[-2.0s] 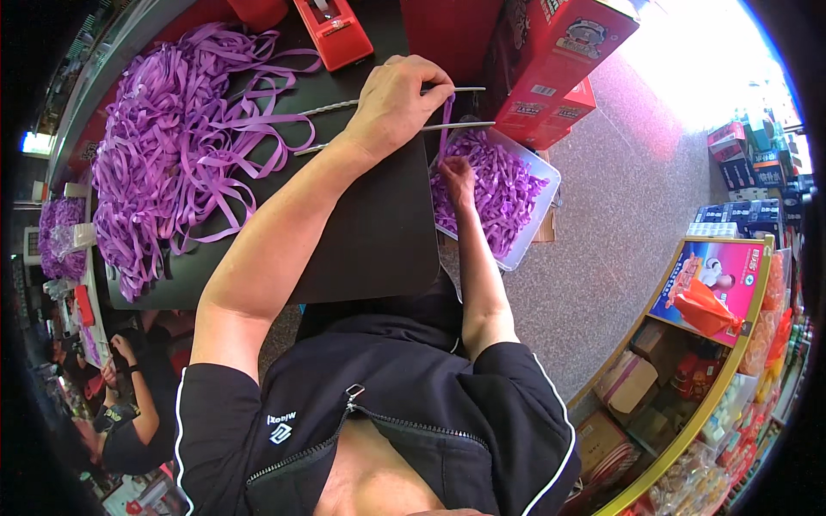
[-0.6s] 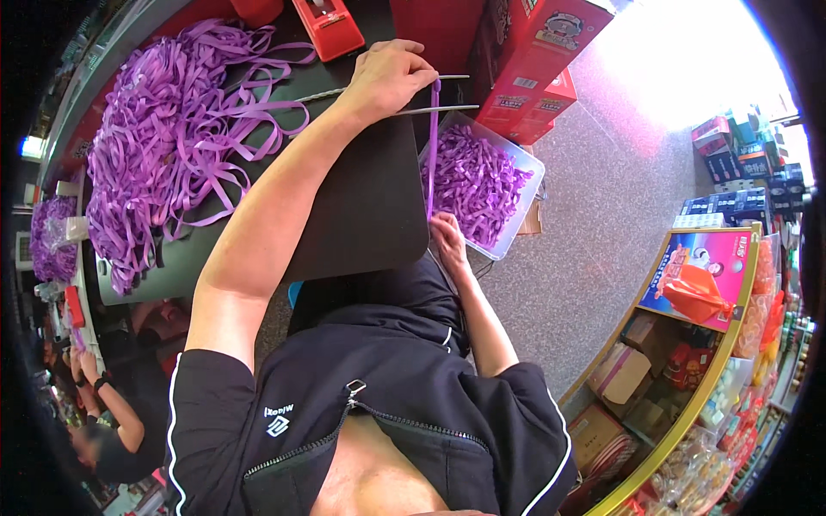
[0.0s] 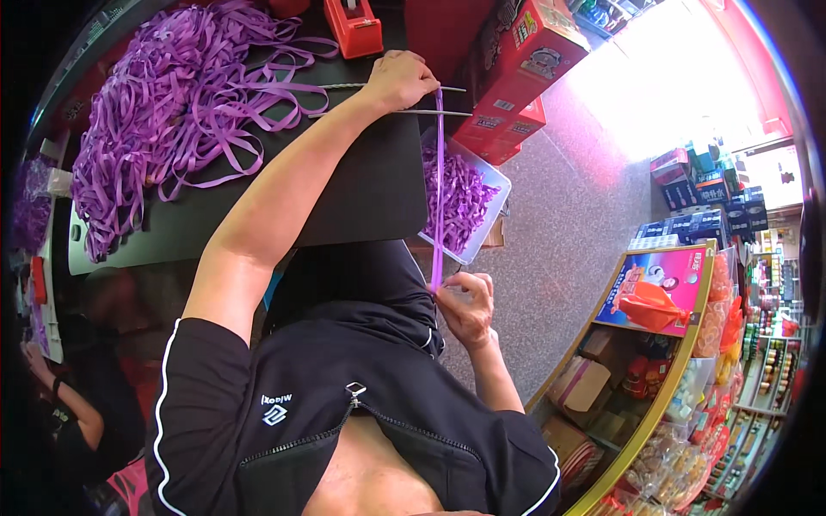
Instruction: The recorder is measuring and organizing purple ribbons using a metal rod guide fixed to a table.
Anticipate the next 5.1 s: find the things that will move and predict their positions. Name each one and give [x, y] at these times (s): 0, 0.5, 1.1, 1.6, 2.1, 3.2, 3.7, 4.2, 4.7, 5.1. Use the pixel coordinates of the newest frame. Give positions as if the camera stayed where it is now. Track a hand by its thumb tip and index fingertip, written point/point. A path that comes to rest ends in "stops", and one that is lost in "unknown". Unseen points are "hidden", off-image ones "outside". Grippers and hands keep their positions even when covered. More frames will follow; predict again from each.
purple ribbon: [439, 187] [428, 187] [463, 186] [477, 45] [466, 52] [439, 94] [446, 118] [439, 147] [448, 128] [449, 79]
right hand: [433, 298]/[432, 289] [412, 295]/[410, 292] [478, 290]/[480, 278] outside outside [430, 41]/[420, 41] [431, 147]/[423, 147] [450, 218]/[444, 213] [478, 169]/[465, 163] [465, 37]/[448, 36]

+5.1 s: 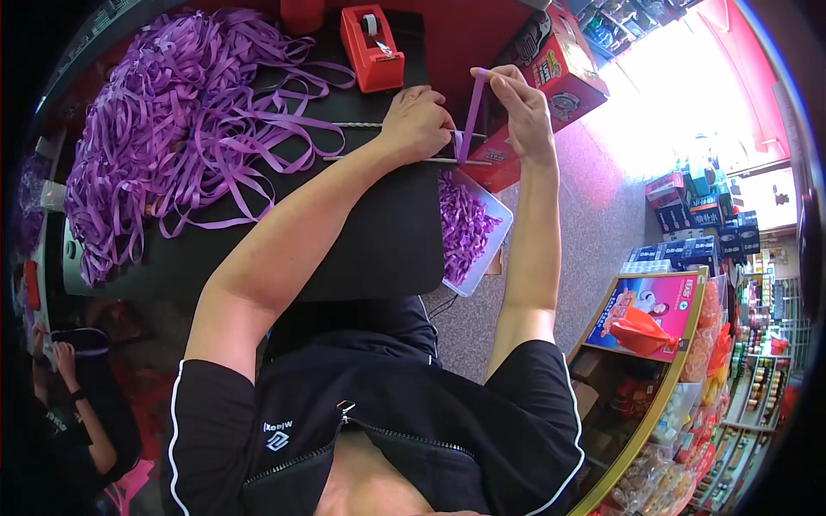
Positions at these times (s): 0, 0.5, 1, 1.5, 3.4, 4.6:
purple ribbon: [470, 123] [459, 142] [456, 148] [462, 149] hidden hidden
left hand: [444, 134]/[448, 130] [443, 135]/[447, 128] [443, 134]/[445, 128] [449, 132]/[450, 127] [438, 109]/[471, 118] [452, 109]/[494, 109]
right hand: [493, 83]/[475, 78] [457, 111]/[445, 113] [467, 172]/[448, 177] [478, 147]/[459, 174] [449, 16]/[424, 8] [417, 53]/[421, 66]

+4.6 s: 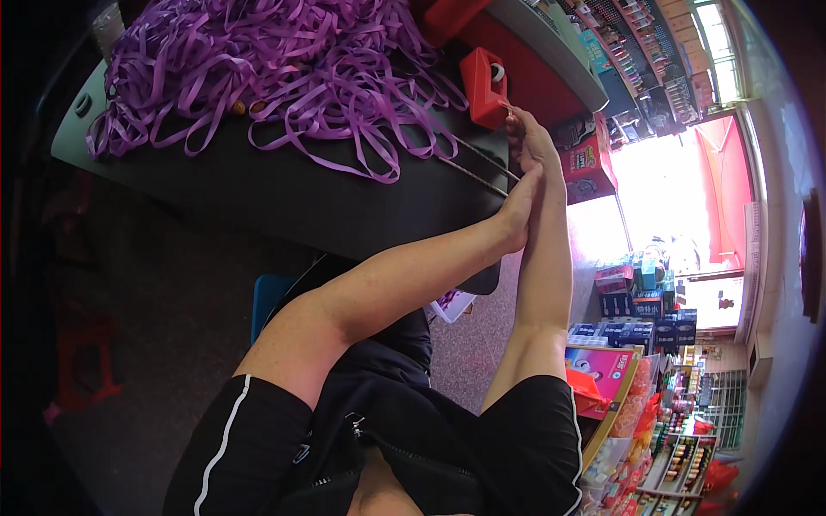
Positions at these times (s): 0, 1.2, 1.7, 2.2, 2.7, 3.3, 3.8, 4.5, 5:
piece of clear tape: hidden [502, 105] [547, 183] [535, 187] [540, 189] [534, 189] hidden hidden hidden
left hand: [536, 164]/[558, 175] [530, 155]/[553, 165] [542, 176]/[545, 181] [534, 190]/[535, 188] [543, 196]/[537, 191] [530, 171]/[529, 178] [525, 164]/[526, 173] stops
right hand: [513, 109]/[509, 120] [506, 113]/[502, 118] [562, 187]/[548, 187] [541, 200]/[533, 189] [563, 184]/[547, 181] [547, 193]/[541, 192] [521, 185]/[515, 188] [512, 190]/[513, 190] [513, 186]/[514, 192]

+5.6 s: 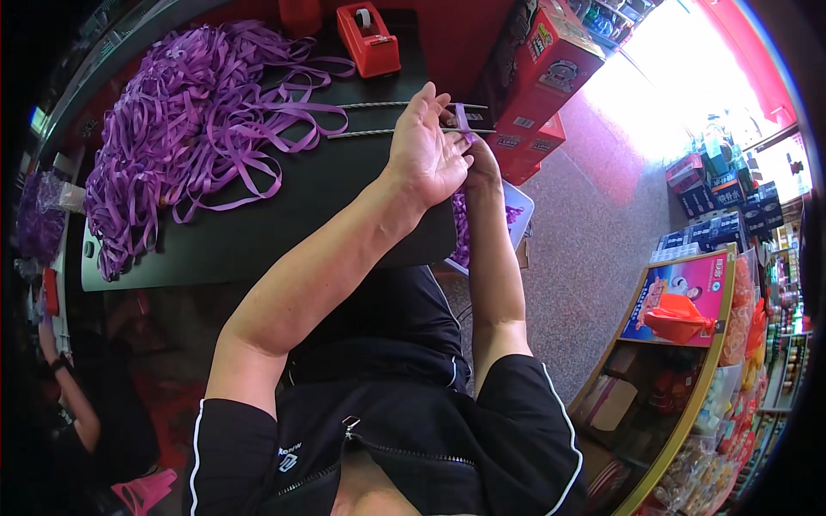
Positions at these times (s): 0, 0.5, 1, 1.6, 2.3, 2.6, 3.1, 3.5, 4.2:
right hand: [465, 125]/[443, 112] [466, 124]/[452, 121] [499, 102]/[469, 119] [495, 104]/[483, 120] [482, 102]/[481, 108] [489, 112]/[486, 117] [459, 121]/[450, 118] [475, 129]/[465, 129] [459, 117]/[473, 112]

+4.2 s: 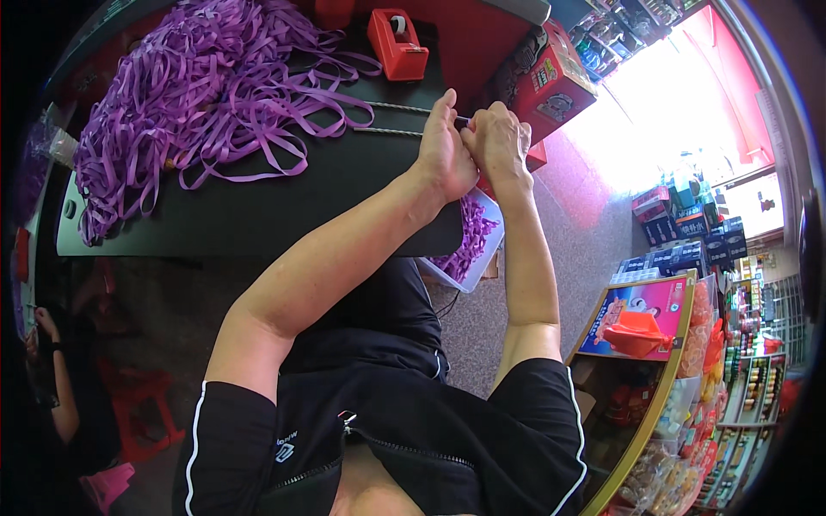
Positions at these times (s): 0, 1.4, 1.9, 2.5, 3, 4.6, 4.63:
purple ribbon: [469, 125] [471, 137] [471, 140] [475, 137] [483, 139] [488, 138] [491, 139]
left hand: [449, 92]/[461, 111] [451, 142]/[451, 126] [435, 150]/[438, 123] stops
right hand: [467, 131]/[478, 128] [476, 112]/[471, 117] [476, 115]/[469, 116] [475, 139]/[470, 141] [494, 112]/[490, 117] stops

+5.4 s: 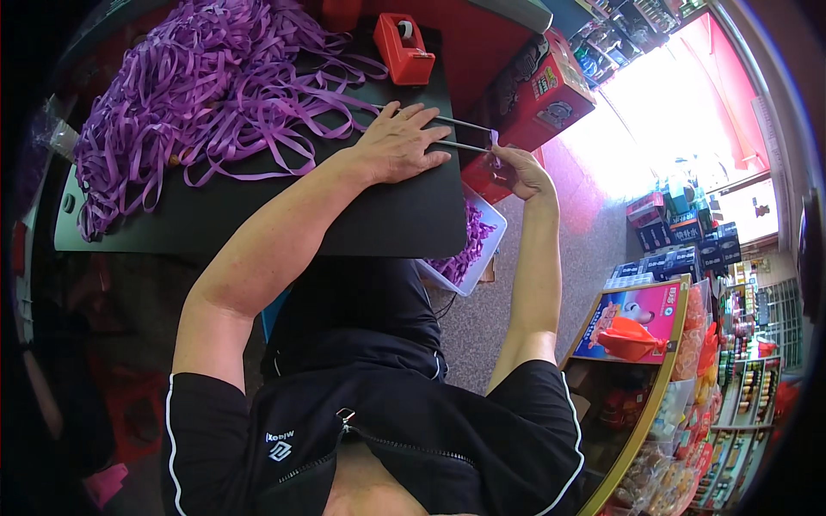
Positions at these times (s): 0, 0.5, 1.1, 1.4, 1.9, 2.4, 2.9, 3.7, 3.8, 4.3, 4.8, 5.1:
purple ribbon: hidden hidden hidden hidden [288, 120] [286, 24] [436, 169] [528, 130] [523, 156] [550, 235] [452, 244] [443, 301]
left hand: [443, 156]/[445, 128] [450, 157]/[459, 126] [401, 322]/[413, 303] [345, 302]/[337, 265] [344, 299]/[336, 264] [345, 298]/[338, 262] [324, 297]/[326, 286] [248, 117]/[250, 114] [214, 109]/[208, 101] [431, 257]/[449, 286] [387, 256]/[406, 251] [427, 312]/[431, 310]
right hand: [497, 147]/[491, 154] [474, 226]/[479, 226] [523, 163]/[517, 155] [344, 111]/[336, 104] [296, 119]/[280, 115] outside [580, 72]/[570, 60] [651, 151]/[656, 152] [649, 148]/[653, 149] [639, 140]/[643, 133] [565, 294]/[563, 278] [504, 290]/[501, 264]

